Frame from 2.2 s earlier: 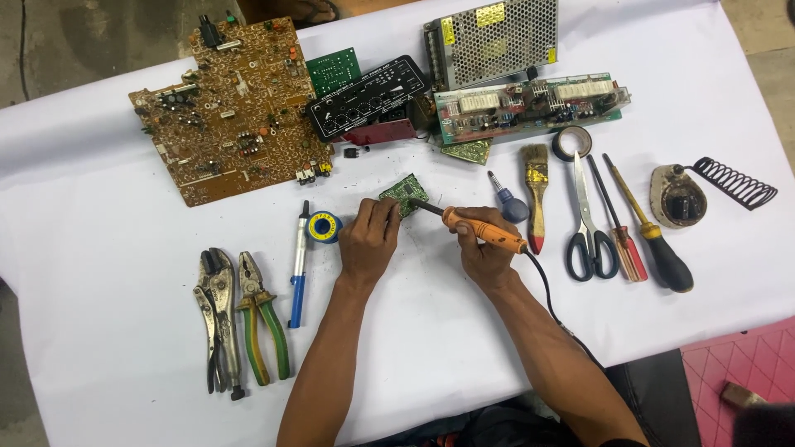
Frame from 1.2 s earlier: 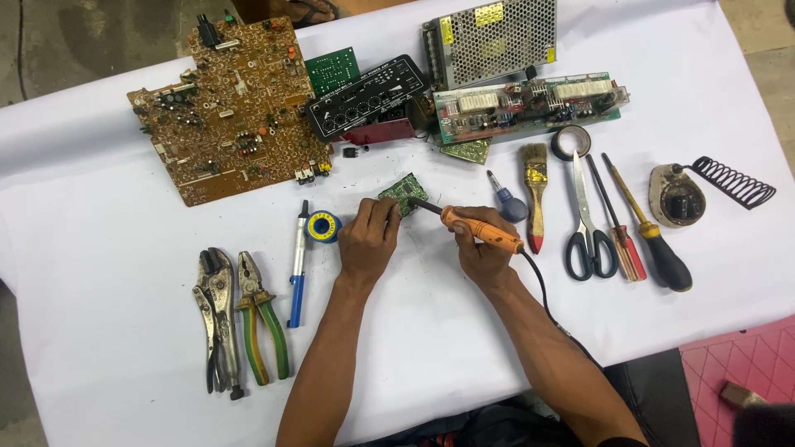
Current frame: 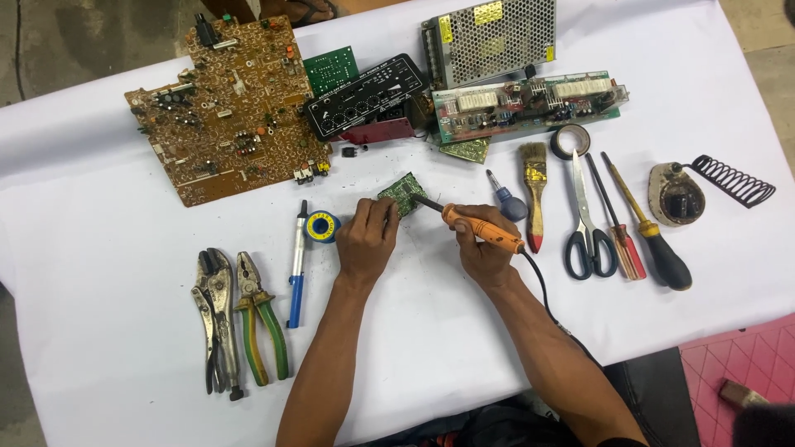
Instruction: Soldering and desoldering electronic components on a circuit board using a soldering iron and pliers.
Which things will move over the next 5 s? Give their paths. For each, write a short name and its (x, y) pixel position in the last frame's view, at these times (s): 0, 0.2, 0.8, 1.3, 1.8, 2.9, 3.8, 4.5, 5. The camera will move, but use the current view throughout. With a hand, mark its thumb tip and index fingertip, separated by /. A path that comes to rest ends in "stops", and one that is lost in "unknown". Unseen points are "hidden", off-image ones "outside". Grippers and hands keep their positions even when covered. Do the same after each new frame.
orange soldering iron: (472, 223) (467, 228) (464, 226) (464, 227) (467, 225) (458, 226) (566, 224) outside (791, 225)
left hand: (392, 202)/(392, 201) (391, 201)/(389, 201) (389, 203)/(388, 202) (386, 202)/(386, 202) (386, 202)/(386, 202) (386, 203)/(386, 202) (383, 214)/(384, 213) (357, 240)/(353, 238) (342, 236)/(317, 223)
right hand: (458, 218)/(457, 212) (454, 220)/(454, 214) (453, 222)/(453, 212) (451, 223)/(451, 211) (454, 220)/(455, 211) (443, 223)/(446, 212) (591, 225)/(552, 209) outside outside

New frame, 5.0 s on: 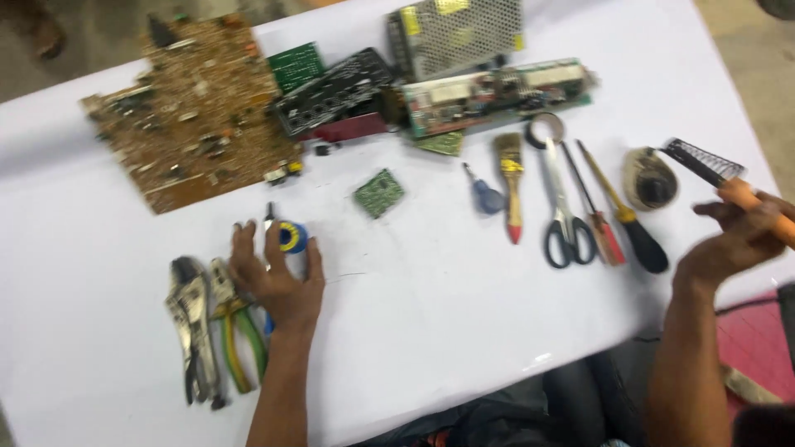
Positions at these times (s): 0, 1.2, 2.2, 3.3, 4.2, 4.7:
orange soldering iron: (749, 200) (721, 188) stops
blue and yellow solder wire spool: (289, 237) (217, 219) (214, 226) (265, 249) (231, 243) (210, 228)
left hand: (306, 238)/(278, 226) (226, 222)/(200, 202) (233, 237)/(202, 210) (285, 266)/(254, 244) (245, 259)/(213, 231) (226, 250)/(190, 211)
right hand: (772, 204)/(757, 200) (557, 268)/(557, 260) (280, 248)/(281, 245) (288, 258)/(291, 257) (282, 197)/(279, 177) (281, 302)/(259, 299)

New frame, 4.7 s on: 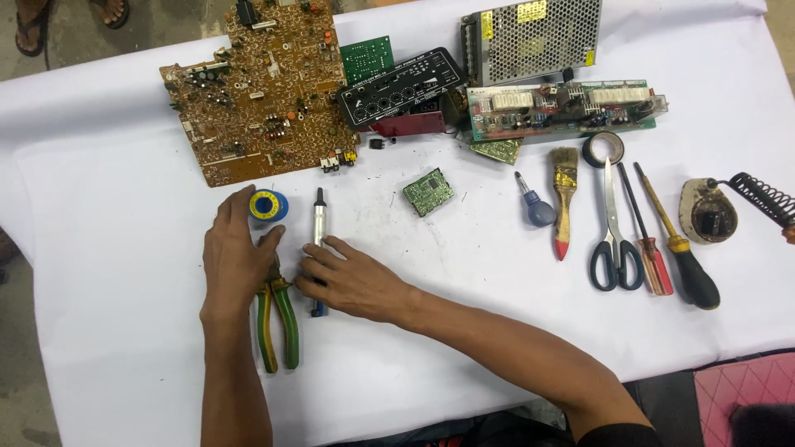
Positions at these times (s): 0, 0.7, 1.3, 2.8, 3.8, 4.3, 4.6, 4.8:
small green and brown circuit board: (427, 192) (430, 198) (443, 220) (446, 214) stops
blue and silver desoldering pump: (318, 248) (318, 248) (332, 243) (540, 242) (466, 290) (478, 282) (558, 225) (547, 223)
green and yellow handled pliers: (275, 305) (275, 305) (275, 305) (273, 294) (408, 293) (403, 268) (397, 226) (411, 223)
left hand: (278, 230)/(252, 188) (350, 252)/(316, 235) (335, 249)/(323, 240) (300, 306)/(245, 302) (400, 309)/(368, 291) (355, 243)/(384, 237) (358, 211)/(382, 203) (383, 204)/(402, 199)
right hand: (320, 288)/(301, 282) (436, 202)/(423, 178) (456, 237)/(449, 235) (508, 233)/(506, 208) (435, 292)/(434, 277) (435, 280)/(444, 251) (507, 225)/(500, 204) (500, 218)/(495, 203)

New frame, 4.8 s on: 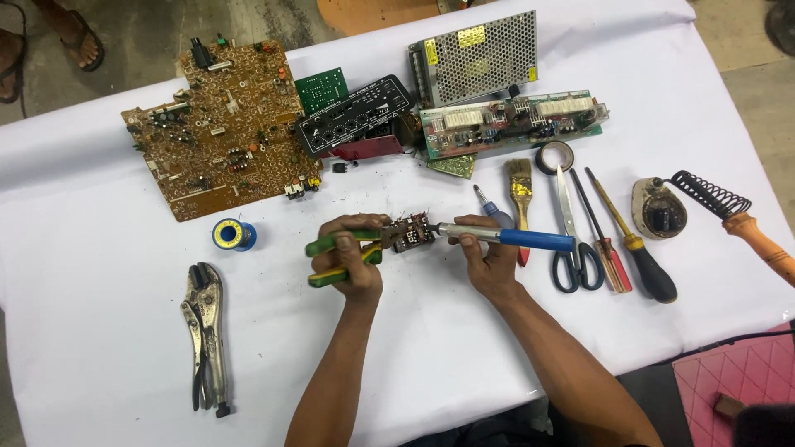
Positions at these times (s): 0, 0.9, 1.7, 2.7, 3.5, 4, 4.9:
small green and brown circuit board: (411, 231) (411, 234) (388, 230) (390, 225) (391, 226) (393, 225) (400, 223)
blue and silver desoldering pump: (501, 236) (477, 243) (416, 256) (444, 233) (451, 235) (447, 230) (444, 233)
green and yellow handled pliers: (356, 250) (360, 243) (338, 237) (335, 232) (336, 230) (338, 229) (363, 234)
left hand: (341, 231)/(362, 223) (370, 216)/(384, 223) (344, 207)/(364, 213) (339, 203)/(358, 208) (342, 200)/(359, 204) (343, 198)/(358, 202) (376, 209)/(387, 213)
right hand: (461, 233)/(456, 219) (440, 236)/(440, 226) (406, 234)/(394, 224) (409, 227)/(415, 216) stops

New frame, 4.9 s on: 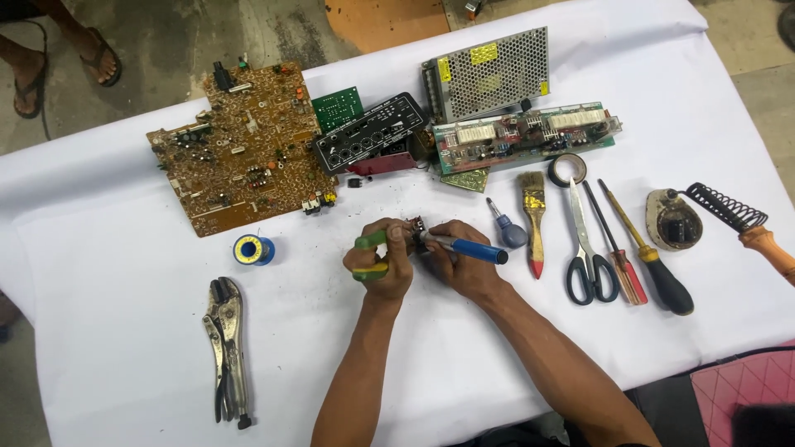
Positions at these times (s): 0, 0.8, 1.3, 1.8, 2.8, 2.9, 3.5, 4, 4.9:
left hand: (393, 225)/(404, 228) (380, 228)/(390, 230) (375, 228)/(386, 228) (380, 226)/(389, 229) (375, 222)/(387, 223) (375, 222)/(387, 223) (386, 223)/(396, 227) (384, 227)/(396, 228) (381, 227)/(393, 228)

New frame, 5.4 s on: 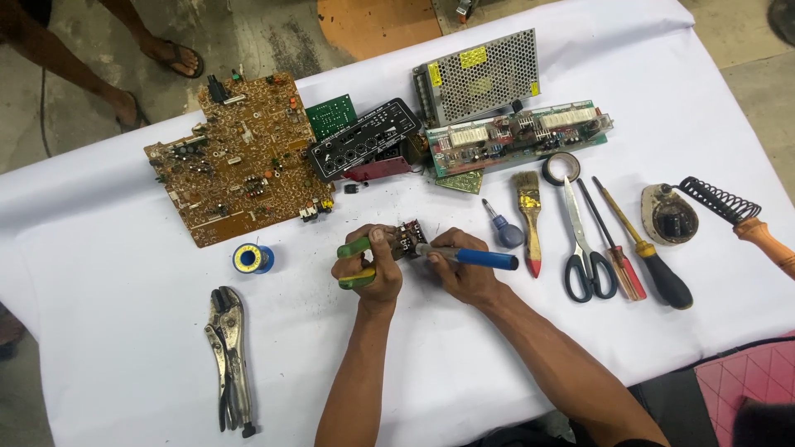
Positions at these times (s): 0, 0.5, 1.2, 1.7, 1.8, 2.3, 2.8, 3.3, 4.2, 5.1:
right hand: (430, 251)/(433, 245) (434, 237)/(436, 227) (431, 242)/(430, 232) (433, 244)/(431, 232) (435, 241)/(434, 230) (434, 242)/(432, 233) (434, 244)/(433, 233) (430, 242)/(430, 231) (431, 250)/(429, 241) (430, 248)/(428, 241)

